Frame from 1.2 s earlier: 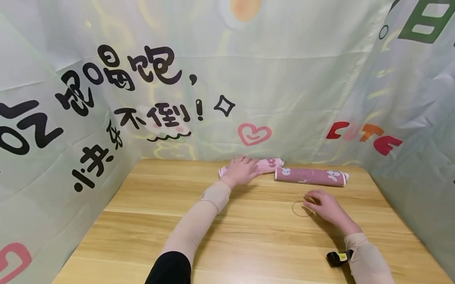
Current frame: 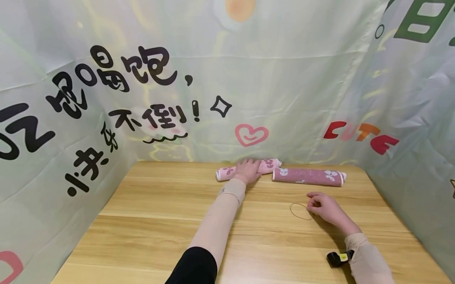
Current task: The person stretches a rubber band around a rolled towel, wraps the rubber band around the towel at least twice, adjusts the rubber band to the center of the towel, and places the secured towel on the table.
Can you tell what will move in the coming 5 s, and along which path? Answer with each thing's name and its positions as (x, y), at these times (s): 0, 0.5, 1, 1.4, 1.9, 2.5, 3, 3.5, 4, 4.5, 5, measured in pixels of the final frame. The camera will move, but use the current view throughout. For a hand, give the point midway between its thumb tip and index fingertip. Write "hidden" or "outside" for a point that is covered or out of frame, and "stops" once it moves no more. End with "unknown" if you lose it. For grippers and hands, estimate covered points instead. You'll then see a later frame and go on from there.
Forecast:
light pink rolled towel: (249, 169) (248, 169) (243, 170) (241, 169) (240, 170) (238, 171) (234, 174) (232, 180) (232, 183) (234, 181) (238, 182)
thin brown rubber band: (301, 211) (301, 211) (301, 211) (301, 210) (298, 209) (295, 200) (292, 194) (292, 192) (289, 189) (281, 189) (276, 185)
left hand: (266, 168) (263, 165) (257, 165) (255, 164) (254, 164) (252, 165) (249, 168) (246, 174) (246, 177) (248, 176) (251, 177)
right hand: (313, 210) (313, 210) (314, 207) (312, 203) (308, 198) (303, 191) (298, 187) (298, 183) (297, 180) (291, 179) (284, 176)

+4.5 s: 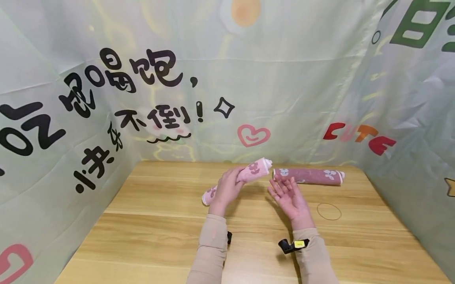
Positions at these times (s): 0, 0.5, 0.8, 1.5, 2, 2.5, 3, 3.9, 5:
light pink rolled towel: (237, 180) (240, 181) (241, 182) (244, 189) (244, 192) (244, 192) (244, 191) (243, 190) (234, 182)
thin brown rubber band: (282, 187) (278, 184) (278, 184) (276, 184) (271, 186) (268, 185) (264, 187) (261, 186) (252, 184)
left hand: (250, 175) (253, 176) (254, 179) (259, 188) (260, 189) (264, 187) (265, 187) (266, 183) (251, 170)
right hand: (292, 178) (285, 175) (283, 174) (278, 175) (272, 180) (270, 182) (267, 184) (266, 187) (257, 206)

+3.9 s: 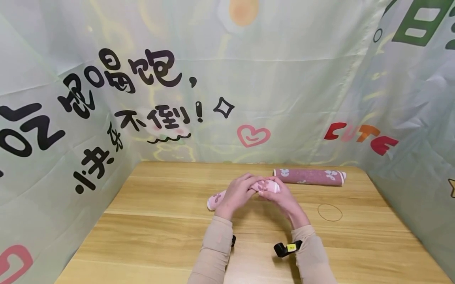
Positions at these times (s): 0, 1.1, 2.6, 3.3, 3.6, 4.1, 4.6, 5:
light pink rolled towel: (243, 190) (234, 183) (235, 181) (234, 182) (233, 184) (236, 190) stops
thin brown rubber band: (261, 186) (252, 185) (257, 175) (249, 175) (254, 180) (259, 187) (255, 190) (254, 187)
left hand: (266, 184) (251, 171) (251, 169) (248, 169) (252, 174) (257, 185) (255, 192) (253, 188)
right hand: (266, 188) (256, 206) (277, 182) (265, 180) (268, 176) (264, 180) (257, 187) (257, 189)

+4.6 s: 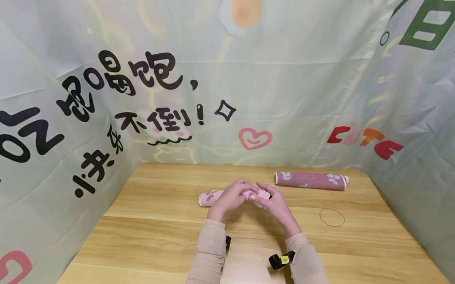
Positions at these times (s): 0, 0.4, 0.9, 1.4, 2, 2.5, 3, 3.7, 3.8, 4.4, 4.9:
light pink rolled towel: (235, 196) (237, 194) (238, 192) (241, 190) (252, 188) (263, 192) (267, 194) (269, 195) stops
thin brown rubber band: (257, 194) (255, 191) (255, 190) (258, 184) (258, 172) (250, 174) (246, 179) (245, 182) (245, 182) (246, 186) (245, 190)
left hand: (256, 196) (254, 192) (255, 189) (257, 183) (255, 172) (254, 175) (249, 172) (244, 177) (243, 178) (245, 178) (246, 184)
right hand: (259, 191) (258, 193) (263, 191) (269, 184) (269, 185) (264, 191) (268, 193) (270, 195) stops

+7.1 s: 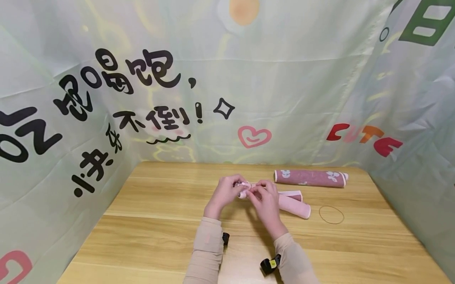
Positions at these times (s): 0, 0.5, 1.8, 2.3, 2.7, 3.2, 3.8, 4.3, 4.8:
light pink rolled towel: (274, 198) (274, 195) (275, 196) (275, 197) (275, 199) (269, 202) (270, 210) (266, 212) (265, 210)
thin brown rubber band: (250, 189) (255, 189) (255, 189) (255, 189) (251, 191) (246, 189) (252, 196) (256, 197) (252, 194)
left hand: (250, 186) (250, 187) (251, 186) (256, 187) (251, 191) (241, 187) (250, 192) (250, 190) (244, 189)
right hand: (253, 194) (266, 195) (267, 192) (268, 192) (263, 193) (256, 193) (257, 192) (269, 198) (261, 192)

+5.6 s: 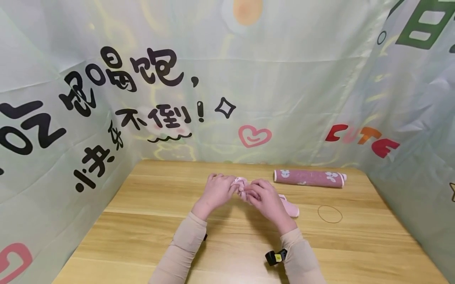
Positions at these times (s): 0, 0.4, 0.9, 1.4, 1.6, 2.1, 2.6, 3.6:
thin brown rubber band: (243, 191) (245, 194) (246, 196) (248, 195) (248, 195) (251, 194) (253, 194) (246, 190)
left hand: (241, 183) (244, 185) (237, 181) (235, 183) (236, 181) (242, 178) (251, 190) (244, 187)
right hand: (249, 193) (249, 197) (254, 204) (254, 196) (255, 195) (258, 195) (260, 194) (251, 193)

